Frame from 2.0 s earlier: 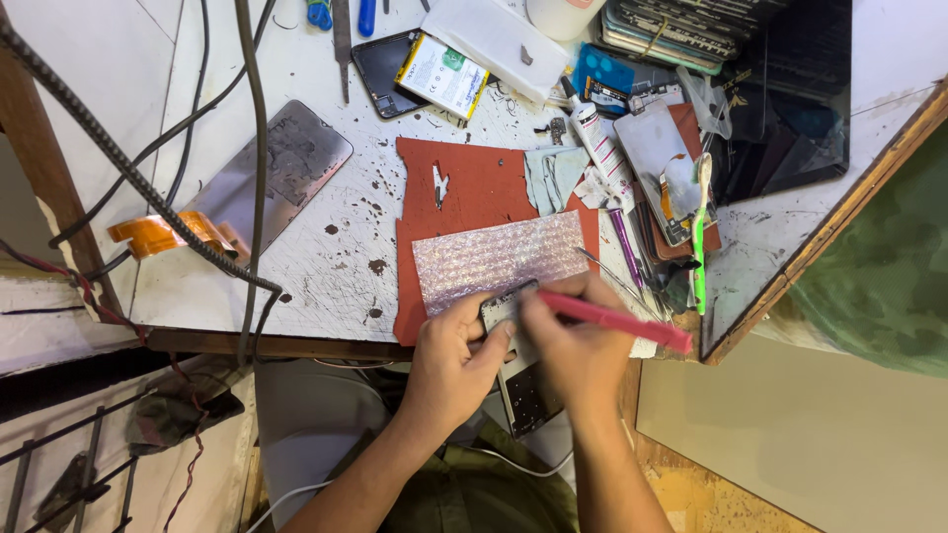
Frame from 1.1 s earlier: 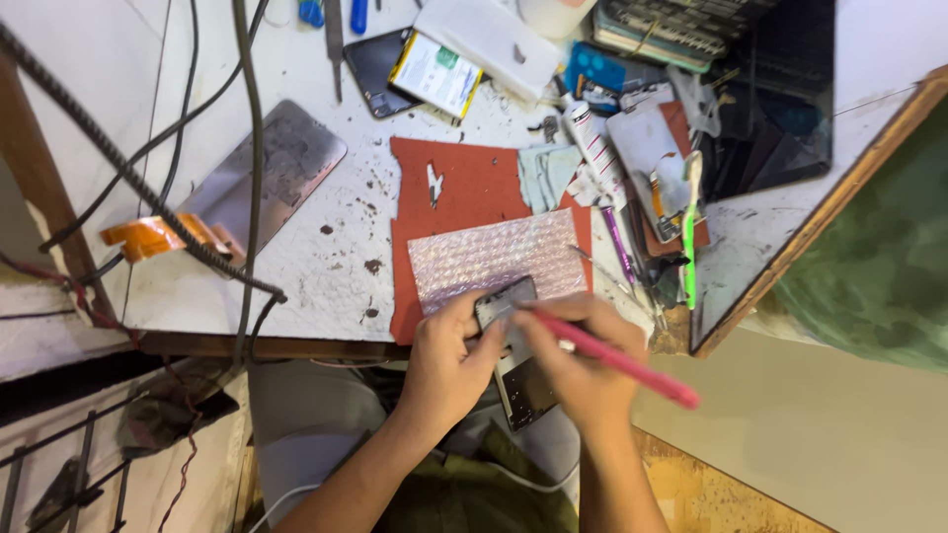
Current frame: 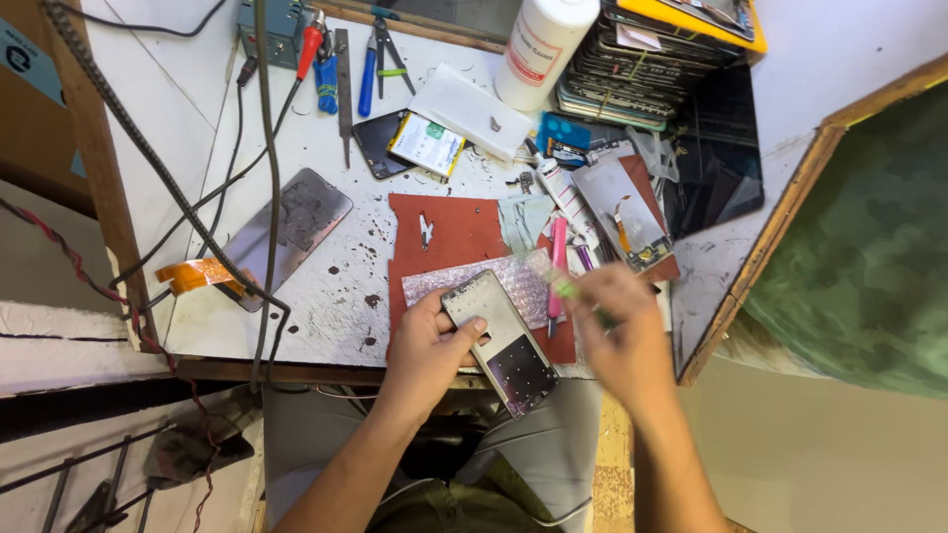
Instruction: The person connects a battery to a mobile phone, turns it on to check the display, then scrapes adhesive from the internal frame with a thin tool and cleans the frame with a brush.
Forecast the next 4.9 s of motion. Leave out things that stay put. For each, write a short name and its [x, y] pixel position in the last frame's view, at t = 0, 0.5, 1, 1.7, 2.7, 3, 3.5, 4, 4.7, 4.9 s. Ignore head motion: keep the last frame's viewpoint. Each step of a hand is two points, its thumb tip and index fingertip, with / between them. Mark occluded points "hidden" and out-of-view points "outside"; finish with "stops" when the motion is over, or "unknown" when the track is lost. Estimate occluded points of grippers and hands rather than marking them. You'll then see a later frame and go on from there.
silver and black phone frame: [499, 342] [499, 346] [497, 348] [502, 352] [496, 340] [501, 342] [474, 304] [460, 313] [480, 323] [483, 345]
pink utility knife: [557, 271] [557, 271] [557, 271] [557, 271] [557, 271] [557, 271] [568, 262] [619, 290] [622, 321] [598, 308]
green and white toothbrush: [578, 296] [538, 302] [495, 319] [518, 299] [502, 330] [594, 256] [597, 263] stops
left hand: [480, 322]/[477, 295] [481, 324]/[480, 300] [480, 321]/[476, 310] [480, 325]/[480, 305] [436, 290]/[472, 301] [448, 300]/[474, 300] [429, 316]/[427, 292] [442, 337]/[407, 324] [451, 372]/[426, 263] [444, 371]/[444, 260]
right hand: [570, 299]/[566, 288] [549, 305]/[537, 297] [504, 325]/[501, 312] [521, 307]/[522, 295] [513, 339]/[510, 324] [597, 265]/[600, 253] [558, 282]/[577, 255] [616, 301]/[602, 287] [616, 329]/[617, 308] [599, 317]/[595, 307]

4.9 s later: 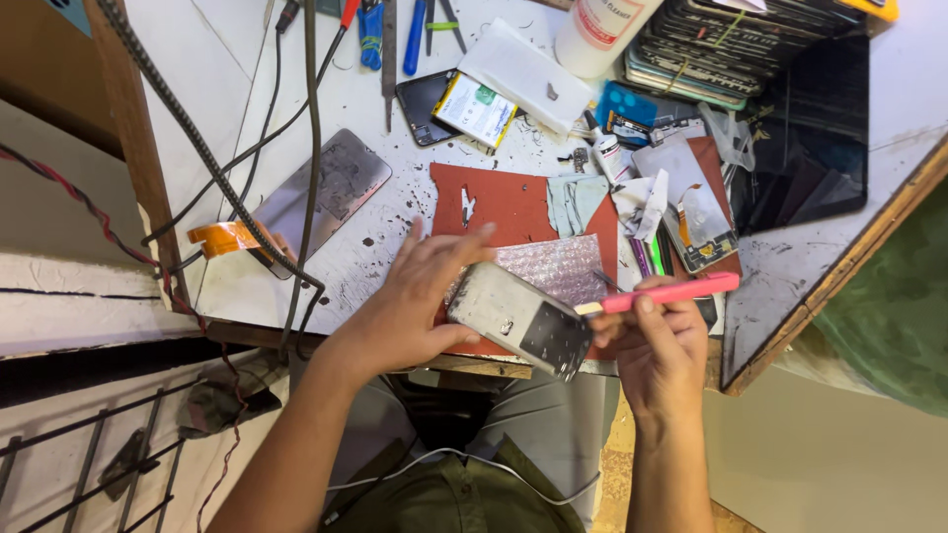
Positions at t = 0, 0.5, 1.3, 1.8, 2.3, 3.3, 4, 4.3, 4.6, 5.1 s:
silver and black phone frame: [520, 320] [504, 317] [495, 314] [493, 314] [491, 315] stops
pink utility knife: [662, 295] [549, 245] [521, 246] [524, 232] [514, 230] [524, 231] stops
left hand: [475, 342]/[487, 225] [466, 291]/[450, 275] [462, 281]/[461, 269] [456, 284]/[437, 264] [458, 287]/[446, 272] stops
right hand: [646, 301]/[643, 290] [516, 273]/[535, 261] [495, 289]/[511, 270] [500, 272]/[518, 252] [494, 274]/[512, 253] [510, 248]/[532, 240] [506, 265]/[535, 248] [497, 273]/[525, 254] [499, 270]/[528, 252] [502, 260]/[526, 246]

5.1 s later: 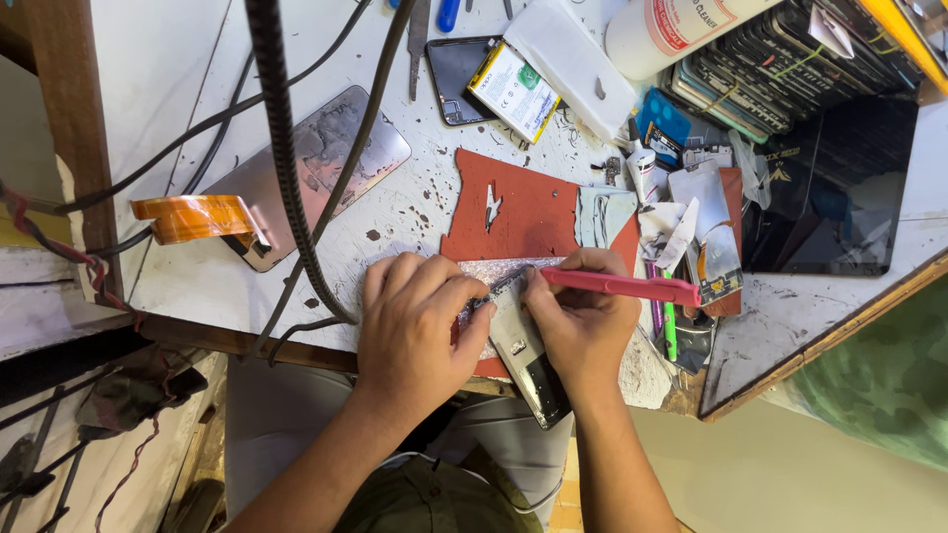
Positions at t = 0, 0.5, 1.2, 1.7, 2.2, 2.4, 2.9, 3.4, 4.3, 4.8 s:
silver and black phone frame: [524, 349] [526, 348] [528, 350] [538, 356] [546, 309] [559, 309] [544, 313] [537, 311] stops
pink utility knife: [616, 284] [630, 285] [631, 275] [753, 373] [730, 362] [747, 348] [600, 331] [566, 297] [570, 312] [565, 329]
left hand: [488, 308]/[477, 295] [487, 310]/[477, 297] [490, 307]/[478, 296] [516, 397]/[588, 305] [542, 355]/[548, 267] [564, 369]/[545, 269] [511, 383]/[464, 288] [510, 371]/[463, 286] [492, 360]/[463, 290] [491, 353]/[463, 288]
right hand: [532, 275]/[563, 264] [545, 273]/[577, 264] [551, 268]/[580, 259] [691, 342]/[692, 335] [673, 341]/[674, 335] [689, 320]/[689, 316] [509, 327]/[531, 314] [487, 308]/[503, 294] [487, 307]/[507, 301] [491, 297]/[511, 298]

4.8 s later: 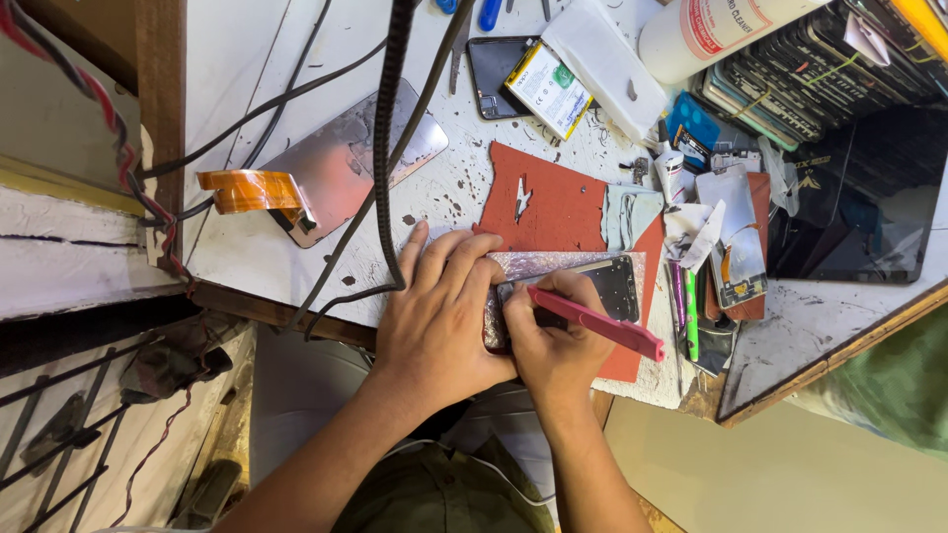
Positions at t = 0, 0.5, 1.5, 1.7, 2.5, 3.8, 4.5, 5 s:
pink utility knife: [592, 321] [599, 308] [592, 317] [596, 326] [606, 321] [606, 319] [549, 379] [581, 353]
left hand: [520, 341]/[496, 276] [516, 350]/[494, 279] [513, 347]/[497, 280] [516, 346]/[498, 283] [512, 350]/[495, 284] [520, 354]/[494, 285] [526, 354]/[495, 284] [524, 365]/[497, 282]
right hand: [520, 288]/[540, 290] [515, 298]/[536, 294] [515, 298]/[531, 292] [518, 294]/[538, 294] [529, 288]/[551, 289] [557, 286]/[562, 277] [511, 337]/[507, 317] [518, 333]/[518, 314]

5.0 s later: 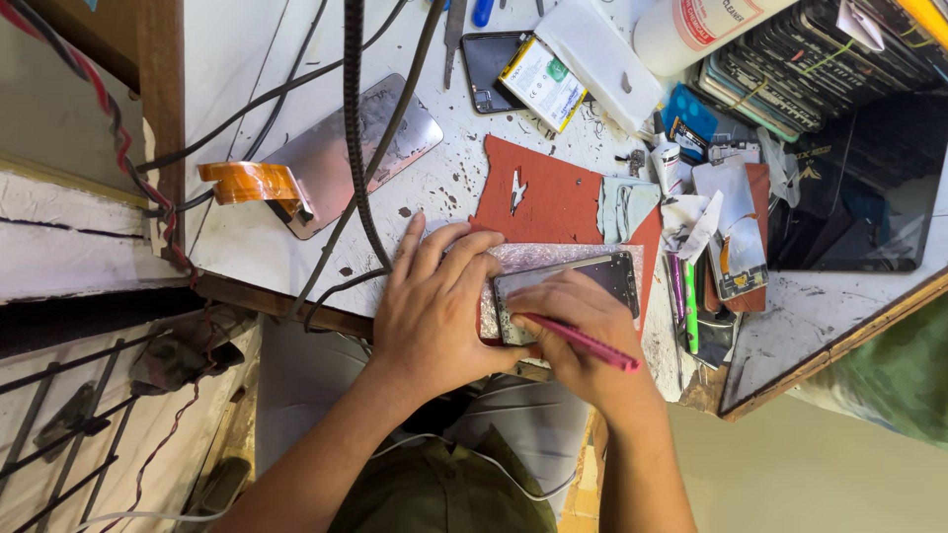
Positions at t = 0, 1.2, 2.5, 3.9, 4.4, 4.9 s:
pink utility knife: [578, 339] [650, 286] [687, 275] [591, 298] [629, 287] [708, 263]
right hand: [516, 320]/[516, 301] [591, 263]/[595, 258] [643, 249]/[641, 246] [521, 290]/[533, 278] [568, 271]/[583, 272] [641, 246]/[655, 249]

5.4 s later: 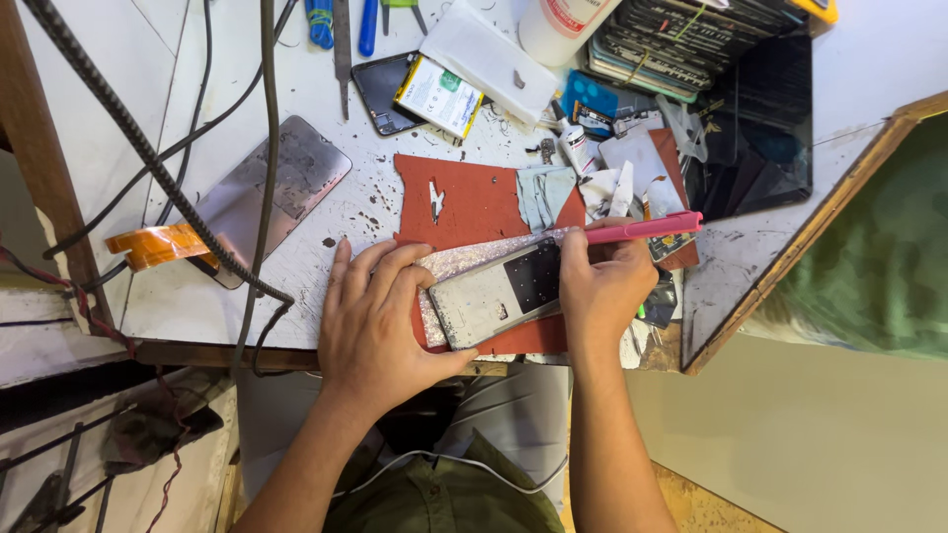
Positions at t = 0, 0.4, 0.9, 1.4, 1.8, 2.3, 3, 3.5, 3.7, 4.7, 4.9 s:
silver and black phone frame: [502, 295] [506, 297] [535, 418] [524, 481] [548, 470] [531, 411] [470, 353] [465, 316] [509, 347] [522, 379] [518, 375]
pink utility knife: [634, 230] [692, 232] [694, 249] stops
green and white toothbrush: [619, 207] [619, 207] [619, 207] [619, 207] [619, 207] [619, 207] [639, 251] [583, 377] [568, 354] [555, 356] [606, 322]
left hand: [466, 348]/[429, 284] [468, 348]/[433, 284] [432, 452]/[444, 324] [426, 517]/[495, 389] [433, 488]/[511, 374] [488, 377]/[492, 280] [463, 315]/[442, 263] [452, 283]/[424, 237] [503, 315]/[485, 262] [526, 343]/[517, 279] [522, 339]/[511, 281]
right hand: [582, 232]/[592, 234] [667, 262]/[717, 227] [634, 509]/[636, 361] [664, 426]/[645, 380] [675, 380]/[669, 332] [551, 516]/[612, 430] [642, 278]/[649, 287] [607, 401]/[595, 371] [591, 387]/[579, 347] [576, 384]/[576, 350] [621, 344]/[619, 314]

